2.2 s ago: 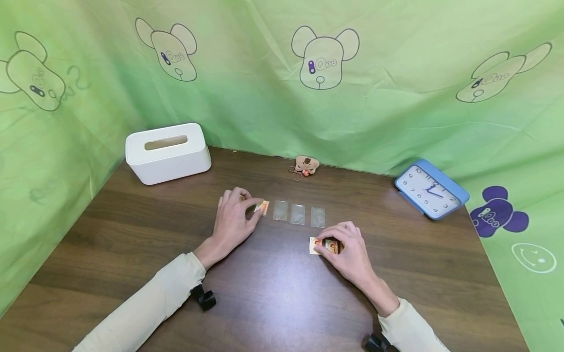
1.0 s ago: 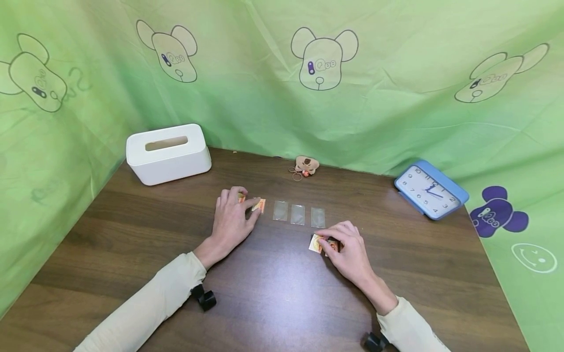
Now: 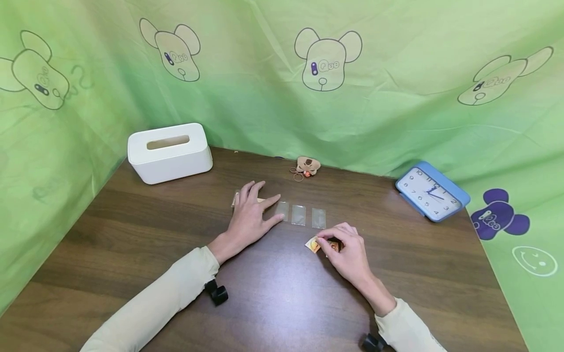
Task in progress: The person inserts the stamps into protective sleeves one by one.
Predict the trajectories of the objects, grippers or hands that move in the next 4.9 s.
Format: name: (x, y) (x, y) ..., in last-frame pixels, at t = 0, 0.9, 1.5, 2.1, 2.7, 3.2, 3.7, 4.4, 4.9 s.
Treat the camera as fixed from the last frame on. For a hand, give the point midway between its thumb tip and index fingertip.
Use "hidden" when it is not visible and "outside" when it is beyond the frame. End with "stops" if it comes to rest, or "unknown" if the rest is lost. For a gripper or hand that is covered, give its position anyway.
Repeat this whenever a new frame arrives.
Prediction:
orange and cream stamp: (313, 244) (312, 241) (310, 238) (312, 234) (309, 231) (303, 231) (301, 232) (300, 233) (295, 234)
clear plastic sleeve: (281, 211) (278, 209) (279, 218) (282, 224) (288, 231) (289, 233) stops
left hand: (285, 207) (283, 212) (279, 217) (279, 229) (283, 234) (284, 237) stops
right hand: (322, 240) (322, 238) (320, 236) (324, 233) (322, 232) (316, 233) (314, 235) (313, 235) (307, 235)

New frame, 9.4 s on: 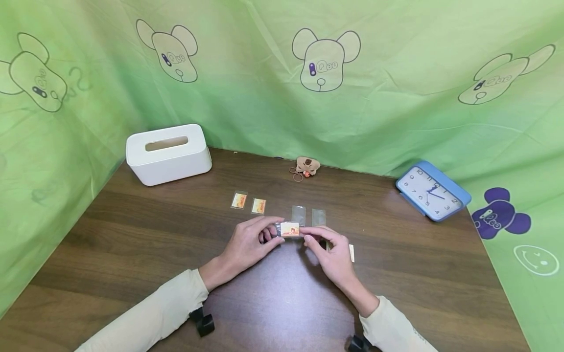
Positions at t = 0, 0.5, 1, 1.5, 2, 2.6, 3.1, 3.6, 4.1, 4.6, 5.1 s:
orange and cream stamp: (290, 229) (287, 231) (289, 232) (292, 242) (291, 244) (282, 225) (281, 218) (280, 215) stops
clear plastic sleeve: (289, 229) (289, 231) (290, 232) (293, 241) (292, 243) (283, 224) (282, 217) (280, 213) stops
left hand: (287, 232) (287, 233) (289, 236) (293, 240) (292, 244) (282, 227) (279, 219) (278, 215) (280, 213) stops
right hand: (307, 236) (304, 238) (306, 236) (306, 235) (304, 236) (322, 233) (330, 237) (336, 244) (338, 246) (336, 250) (337, 251)

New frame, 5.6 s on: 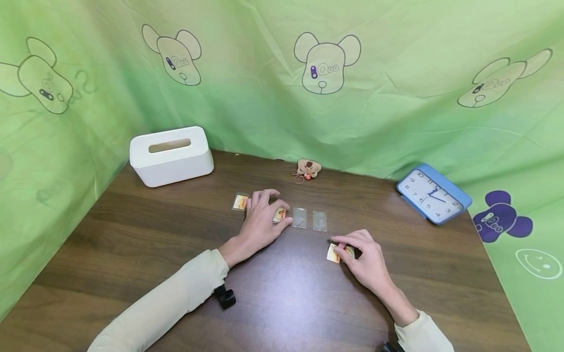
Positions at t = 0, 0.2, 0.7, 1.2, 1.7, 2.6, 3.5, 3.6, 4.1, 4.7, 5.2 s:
orange and cream stamp: (334, 253) (333, 254) (332, 249) (333, 247) (333, 246) (322, 246) (315, 237) (314, 236) (311, 235) (309, 238) (308, 240)
clear plastic sleeve: (300, 218) (300, 218) (300, 219) (297, 220) (295, 222) (295, 232) (296, 238) stops
left hand: (295, 216) (301, 215) (306, 219) (304, 221) (302, 223) (293, 236) stops
right hand: (338, 247) (337, 249) (341, 246) (343, 245) (344, 245) (333, 247) (327, 241) (327, 240) (322, 239) (319, 241) (319, 243)

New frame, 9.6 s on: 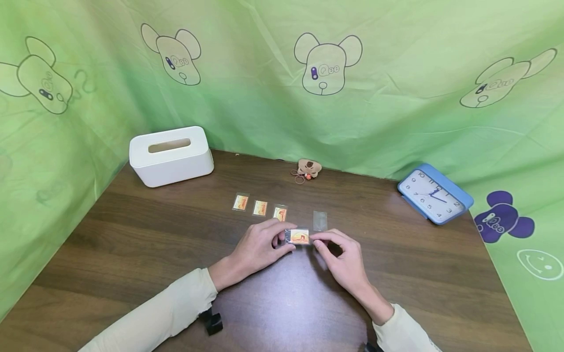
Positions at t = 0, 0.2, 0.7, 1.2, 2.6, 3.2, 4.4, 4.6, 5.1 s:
orange and cream stamp: (300, 237) (299, 236) (295, 236) (298, 240) (299, 244) (296, 233) (299, 222) stops
clear plastic sleeve: (298, 237) (298, 236) (298, 236) (300, 240) (300, 243) (297, 232) (300, 220) stops
left hand: (299, 240) (299, 240) (299, 240) (303, 245) (300, 245) (295, 233) (298, 222) stops
right hand: (317, 241) (315, 242) (316, 242) (316, 239) (320, 236) (334, 238) (350, 248) (352, 250) (353, 255)

